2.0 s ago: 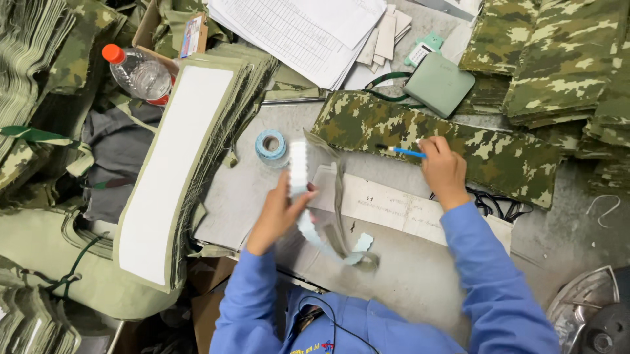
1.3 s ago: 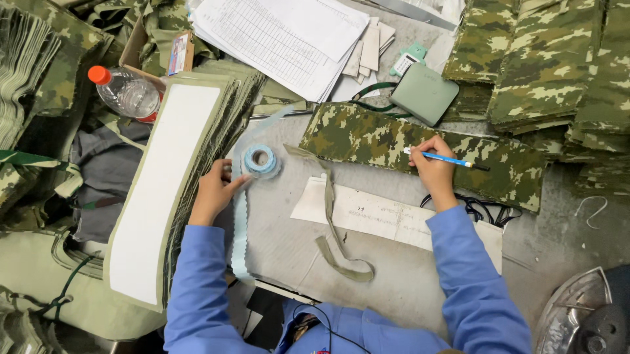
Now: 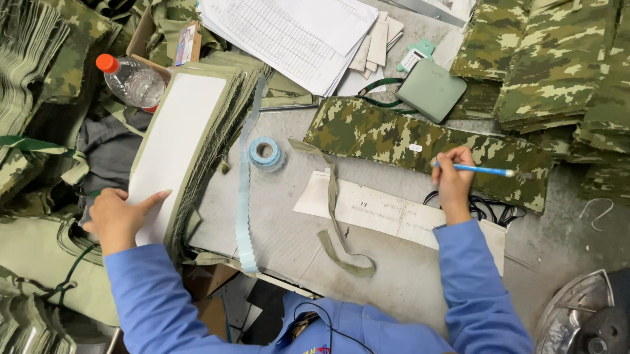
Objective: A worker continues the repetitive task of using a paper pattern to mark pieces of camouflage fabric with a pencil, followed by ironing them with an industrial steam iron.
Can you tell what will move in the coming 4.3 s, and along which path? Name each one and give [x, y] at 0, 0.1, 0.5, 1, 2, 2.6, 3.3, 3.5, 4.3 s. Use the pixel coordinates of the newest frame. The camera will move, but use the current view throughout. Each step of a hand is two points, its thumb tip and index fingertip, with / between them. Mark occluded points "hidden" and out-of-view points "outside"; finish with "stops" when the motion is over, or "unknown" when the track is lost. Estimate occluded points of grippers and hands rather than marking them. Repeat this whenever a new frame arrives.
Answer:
blue pencil: [480, 170] [452, 170] [466, 174] [425, 203] [415, 202] [468, 152] [457, 165] [470, 163] [416, 175]
camouflage fabric piece with white backing: [169, 157] [167, 166] outside [440, 346] [415, 311] [396, 274] [390, 269] [392, 270] [396, 269]
left hand: [165, 192]/[125, 197] [158, 192]/[120, 193] outside/[341, 343] [397, 288]/[391, 275] [362, 271]/[364, 258] [362, 246]/[353, 242] [361, 241]/[351, 241] [361, 243]/[351, 242] [324, 233]/[312, 216]
right hand: [438, 156]/[444, 161] [429, 178]/[439, 183] [449, 189]/[448, 192] [459, 331]/[439, 305] [432, 205]/[434, 198] [431, 150]/[441, 148] [423, 148]/[430, 155] [429, 150]/[436, 154] [466, 282]/[475, 268]

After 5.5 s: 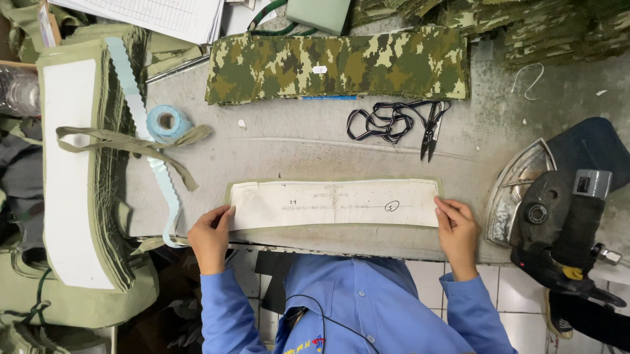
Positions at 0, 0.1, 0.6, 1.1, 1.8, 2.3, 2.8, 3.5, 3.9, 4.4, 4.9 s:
paper pattern: [335, 204] [335, 204] [343, 203] [345, 201] [345, 203] [348, 201] [352, 198] [331, 207] [325, 211] [328, 208] [316, 203]
black thread snips with cord: [431, 136] [431, 136] [425, 134] [411, 111] [256, 160] [252, 162] [299, 163] [411, 156] [411, 156] [416, 130] [416, 130]
steam iron: [549, 214] [549, 214] [549, 214] [549, 214] [549, 214] [549, 214] [549, 214] [549, 214] [549, 214] [549, 214] [446, 218]
left hand: [230, 209]/[227, 208] [231, 209]/[227, 208] [231, 209]/[230, 204] [232, 206]/[233, 203] [230, 203]/[228, 204] [228, 203]/[227, 204] [229, 203]/[227, 203] [388, 176]/[390, 178] [393, 177]/[393, 180] [390, 191]/[398, 183] [387, 189]/[389, 184]
right hand: [439, 210]/[438, 198] [438, 210]/[436, 198] [441, 139]/[414, 124] [419, 127]/[412, 118] [252, 174]/[261, 152] [252, 179]/[257, 156] [300, 178]/[307, 153] [406, 176]/[410, 152] [406, 175]/[409, 154] [553, 181]/[582, 153] [454, 212]/[466, 194]

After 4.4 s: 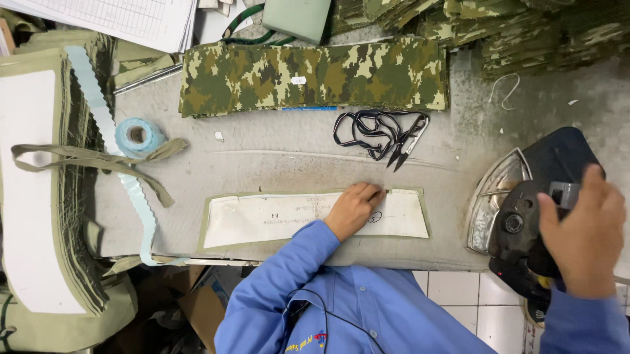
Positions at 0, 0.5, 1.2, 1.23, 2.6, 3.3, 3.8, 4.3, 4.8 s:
paper pattern: [315, 214] [302, 209] [302, 209] [302, 209] [302, 209] [321, 218] [313, 157] [300, 161] [300, 161]
camouflage fabric piece with white backing: [290, 242] [290, 242] [290, 242] [290, 242] [290, 242] [290, 242] [308, 212] [412, 175] [317, 73]
steam iron: [522, 221] [431, 231] [311, 209] [306, 208] [309, 229] [454, 194] stops
left hand: [376, 201]/[384, 193] [372, 199]/[375, 193] [268, 206]/[275, 200] [263, 206]/[271, 199] [244, 216]/[238, 202] [202, 264]/[210, 264] [211, 225]/[189, 213] [275, 205]/[286, 190] [245, 50]/[230, 46]
right hand: [531, 194]/[558, 168] [438, 224]/[449, 206] [313, 215]/[322, 193] [307, 215]/[316, 193] [317, 234]/[328, 214] [432, 209]/[439, 185] [305, 189]/[300, 162] [403, 182]/[430, 179] [402, 88]/[441, 56]

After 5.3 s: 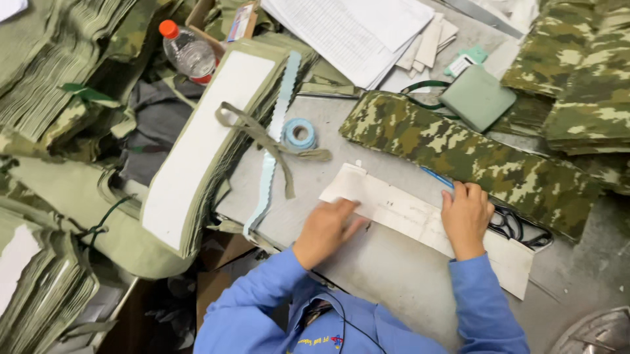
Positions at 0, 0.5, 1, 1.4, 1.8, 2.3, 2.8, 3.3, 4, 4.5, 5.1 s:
blue pencil: [439, 178] [409, 201] [355, 233] [303, 194] [353, 163] [495, 141] [483, 155] [531, 179] [543, 181] [507, 175] [461, 160]
light blue label strip: [272, 148] [271, 142] [285, 194] [285, 190] [277, 189] [306, 192] stops
left hand: [360, 222]/[357, 208] [273, 183]/[258, 166] [304, 223]/[286, 211] [301, 204]/[297, 202] [295, 206]/[283, 193] [249, 189]/[237, 180] [313, 161]/[306, 151] [358, 135]/[347, 127] [463, 115]/[446, 123] [335, 138]/[327, 123] [184, 184]/[158, 186]
right hand: [443, 195]/[456, 188] [406, 222]/[400, 206] [339, 238]/[339, 234] [298, 195]/[293, 190] [347, 163]/[346, 162] [470, 128]/[452, 144] [476, 133]/[457, 137] [535, 159]/[506, 153] [557, 166]/[522, 155] [466, 152]/[481, 155] [428, 146]/[435, 151]

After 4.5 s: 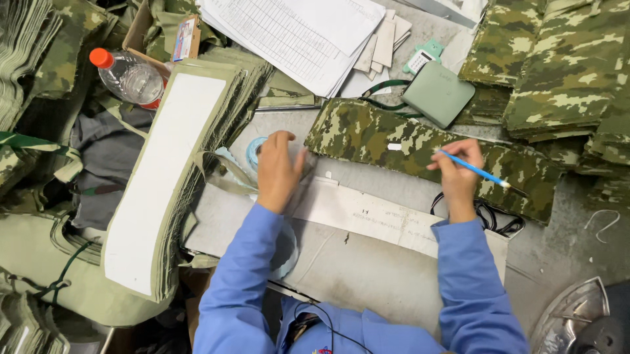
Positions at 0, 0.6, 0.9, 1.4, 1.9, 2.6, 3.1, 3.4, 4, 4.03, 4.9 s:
blue pencil: [477, 171] [432, 160] [434, 162] [438, 162] [464, 178] [428, 198] stops
light blue label strip: [288, 246] [288, 246] [288, 246] [288, 246] [288, 246] [288, 246] [288, 246] [260, 194] [266, 223] stops
olive fabric tie strip: [234, 180] [234, 180] [234, 180] [234, 180] [234, 180] [234, 180] [234, 180] [257, 183] [251, 184] stops
paper pattern: [402, 223] [402, 223] [402, 223] [402, 223] [402, 223] [402, 223] [402, 223] [411, 233] [399, 276] [395, 277] [392, 274]
camouflage fabric piece with white backing: [160, 179] [167, 171] [166, 176] [165, 173] [196, 209] [383, 279] [394, 272] [392, 297] stops
left hand: [303, 154]/[292, 141] [147, 224]/[118, 230] [149, 219]/[113, 223] [151, 219]/[105, 223] [164, 271]/[149, 262] [326, 249]/[320, 242] [312, 218]/[299, 209] [272, 202]/[279, 198] [320, 234]/[309, 224] [319, 238]/[308, 227] [312, 235]/[306, 229]
right hand: [436, 152]/[450, 154] [398, 149]/[406, 155] [398, 147]/[407, 153] [402, 149]/[410, 156] [439, 191]/[441, 186] [438, 294]/[451, 288] [475, 281]/[493, 271] [509, 278]/[516, 264] [513, 332]/[520, 323] [505, 330]/[510, 322] [495, 327]/[497, 316]

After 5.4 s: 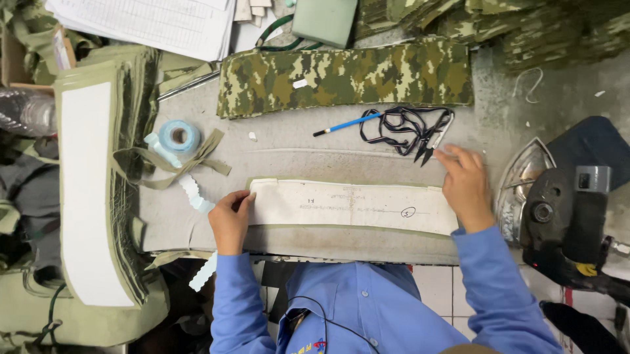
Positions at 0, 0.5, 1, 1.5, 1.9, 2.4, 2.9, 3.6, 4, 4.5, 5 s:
paper pattern: [352, 206] [358, 201] [353, 204] [352, 205] [356, 206] [351, 203] [344, 206] [343, 205] [342, 206] [325, 204] [325, 204]
black thread snips with cord: [433, 140] [393, 136] [281, 160] [279, 161] [300, 156] [430, 161] [431, 166] [426, 145] stops
steam iron: [556, 211] [556, 211] [556, 211] [556, 211] [556, 211] [556, 211] [556, 211] [556, 211] [549, 210] [457, 219] [365, 193]
left hand: [252, 196]/[249, 194] [250, 195]/[249, 193] [250, 194]/[248, 193] [248, 194]/[247, 193] [248, 194]/[246, 193] [314, 191]/[311, 178] [403, 183]/[405, 182] [414, 188]/[414, 190] [414, 192]/[413, 190] [396, 190]/[393, 188] [309, 189]/[316, 185]
right hand: [450, 169]/[435, 157] [392, 135]/[390, 132] [276, 171]/[286, 149] [273, 174]/[280, 152] [298, 169]/[304, 145] [422, 176]/[435, 151] [426, 179]/[432, 158] [435, 162]/[430, 134] [578, 184]/[611, 170] [462, 219]/[473, 197] [358, 199]/[365, 177]

